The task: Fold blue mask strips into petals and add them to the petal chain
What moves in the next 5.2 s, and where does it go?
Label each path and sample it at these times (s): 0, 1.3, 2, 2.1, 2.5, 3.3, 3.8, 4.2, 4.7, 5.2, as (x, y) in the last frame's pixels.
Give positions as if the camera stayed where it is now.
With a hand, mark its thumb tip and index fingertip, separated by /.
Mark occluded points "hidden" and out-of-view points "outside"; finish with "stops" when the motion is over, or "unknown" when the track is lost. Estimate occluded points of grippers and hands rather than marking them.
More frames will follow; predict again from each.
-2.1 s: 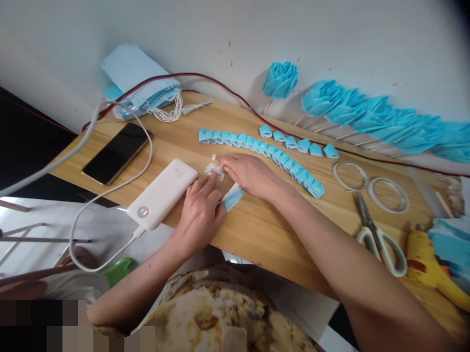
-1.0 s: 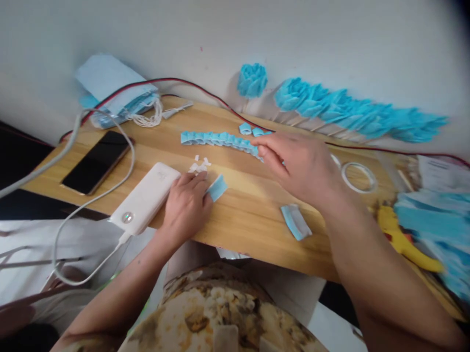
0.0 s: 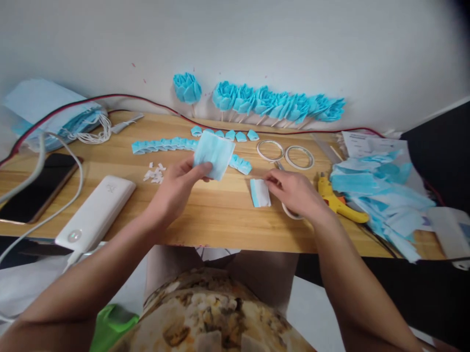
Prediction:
blue and white mask piece: (214, 155) (237, 155) (242, 148) (231, 155) (225, 148) (227, 150) (228, 150) (229, 148) (234, 151) (228, 146)
left hand: (212, 165)/(211, 173) (230, 151)/(224, 164) (219, 136)/(237, 160) (223, 138)/(236, 157) (222, 151)/(224, 141) (224, 149)/(227, 145) (225, 146)/(228, 145) (230, 155)/(229, 140) (229, 155)/(228, 135) (228, 150)/(226, 157)
right hand: (268, 181)/(264, 183) (245, 149)/(246, 130) (248, 150)/(252, 127) (242, 158)/(237, 139) (252, 152)/(242, 139) (238, 157)/(237, 159) (239, 157)/(242, 148) (240, 157)/(244, 137) (236, 160)/(235, 141) (245, 151)/(243, 133)

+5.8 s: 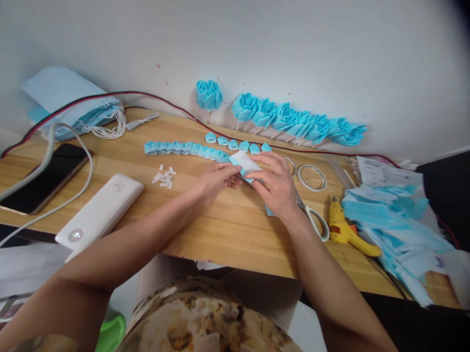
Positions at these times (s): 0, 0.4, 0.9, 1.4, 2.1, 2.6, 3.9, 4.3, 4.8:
blue and white mask piece: (245, 164) (243, 162) (247, 164) (248, 163) (250, 169) (248, 182) (248, 184) (247, 184) (247, 178)
left hand: (243, 167)/(242, 174) (244, 168)/(239, 175) (246, 169)/(243, 176) (247, 169)/(239, 176) (246, 170)/(241, 179) (245, 176)/(244, 183) (247, 177)/(243, 186) (251, 175)/(245, 184) (246, 169)/(244, 178)
right hand: (251, 176)/(244, 179) (249, 176)/(245, 176) (252, 172)/(254, 164) (249, 174)/(250, 165) (251, 171)/(251, 168) (253, 177)/(251, 175) (256, 177)/(252, 176) (256, 179)/(248, 179) (262, 166)/(251, 169)

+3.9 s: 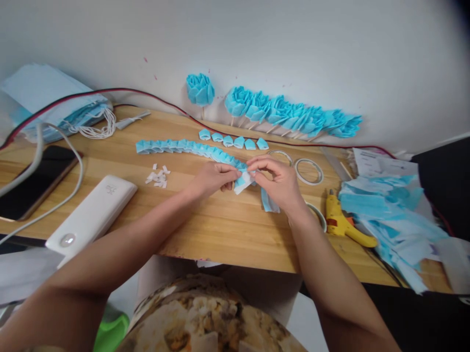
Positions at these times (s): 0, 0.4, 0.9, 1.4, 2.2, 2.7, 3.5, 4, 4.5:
blue and white mask piece: (244, 181) (242, 180) (242, 175) (239, 175) (246, 173) (242, 162) (245, 162) (245, 163) (248, 168)
left hand: (242, 173)/(238, 183) (246, 172)/(240, 181) (241, 166)/(239, 174) (241, 166)/(239, 173) (243, 168)/(237, 176) (237, 158)/(237, 164) (242, 164)/(241, 170) (239, 163)/(237, 172) (243, 164)/(239, 173)
right hand: (252, 173)/(247, 172) (251, 175)/(244, 175) (257, 161)/(246, 165) (242, 173)/(245, 178) (248, 171)/(249, 175) (253, 166)/(253, 169) (251, 167)/(251, 170) (248, 164)/(243, 159) (247, 166)/(254, 175)

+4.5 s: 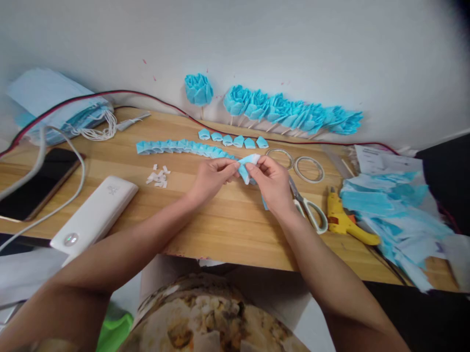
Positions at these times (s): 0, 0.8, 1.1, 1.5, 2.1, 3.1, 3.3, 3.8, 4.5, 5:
blue and white mask piece: (247, 166) (244, 166) (242, 169) (240, 167) (241, 168) (242, 168) (242, 167) (241, 169) (243, 169) (235, 161)
left hand: (242, 163)/(238, 172) (246, 167)/(239, 175) (243, 163)/(237, 168) (239, 161)/(235, 168) (241, 165)/(236, 169) (239, 159)/(233, 169) (244, 164)/(237, 169) (243, 167)/(235, 172) (246, 168)/(239, 170) (234, 158)/(230, 166)
right hand: (246, 165)/(253, 173) (244, 164)/(250, 173) (242, 167)/(246, 173) (239, 171)/(242, 164) (240, 171)/(243, 158) (244, 167)/(244, 157) (244, 167)/(244, 158) (253, 158)/(248, 160) (241, 171)/(243, 153) (249, 170)/(244, 153)

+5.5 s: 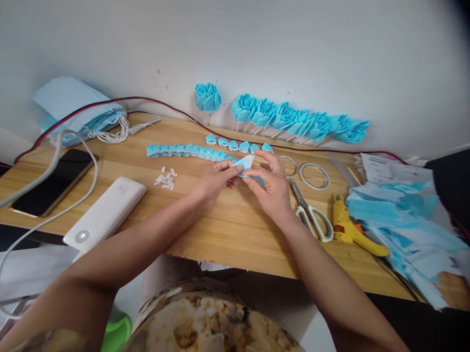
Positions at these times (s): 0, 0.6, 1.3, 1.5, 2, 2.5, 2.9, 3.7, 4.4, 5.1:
blue and white mask piece: (245, 164) (245, 166) (246, 168) (245, 169) (245, 176) (242, 174) (243, 173) (246, 175) (245, 176) (242, 173)
left hand: (243, 167)/(239, 173) (246, 168)/(238, 175) (249, 172)/(241, 177) (247, 172)/(240, 177) (248, 177)/(242, 182) (246, 173)/(241, 178) (251, 171)/(242, 177) (249, 174)/(243, 179) (252, 175)/(243, 180) (247, 171)/(239, 177)
right hand: (245, 177)/(242, 177) (247, 174)/(252, 168) (246, 175)/(248, 170) (247, 174)/(248, 170) (253, 173)/(251, 172) (254, 172)/(244, 172) (257, 172)/(244, 172) (257, 167)/(251, 169) (251, 174)/(250, 168) (249, 174)/(245, 165)

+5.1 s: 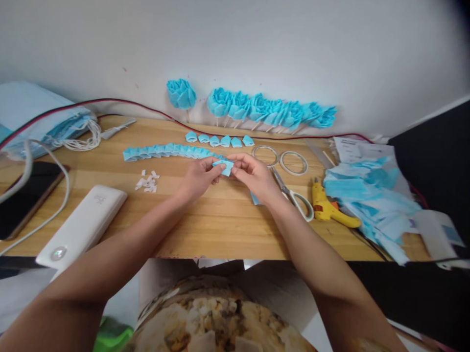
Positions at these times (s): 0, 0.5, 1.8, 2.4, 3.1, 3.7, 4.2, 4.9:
blue and white mask piece: (224, 167) (221, 161) (238, 186) (246, 201) (243, 195) (231, 173) stops
thin white tape roll: (265, 155) (265, 155) (256, 177) (257, 186) (252, 178) (246, 165) (243, 160) (241, 160)
white-handled scissors: (289, 193) (289, 193) (289, 193) (289, 193) (289, 193) (289, 193) (306, 203) (302, 202)
left hand: (228, 165)/(222, 172) (224, 158)/(218, 168) (239, 186)/(237, 190) (248, 202)/(247, 206) (245, 195)/(242, 201) (241, 173)/(224, 176) (237, 168)/(222, 175) (236, 172)/(225, 176)
right hand: (231, 168)/(226, 159) (298, 195)/(293, 186) (269, 186)/(266, 188) (263, 195)/(260, 187) (278, 183)/(272, 186) (295, 201)/(290, 192) (301, 219)/(299, 202) (292, 228)/(280, 192)

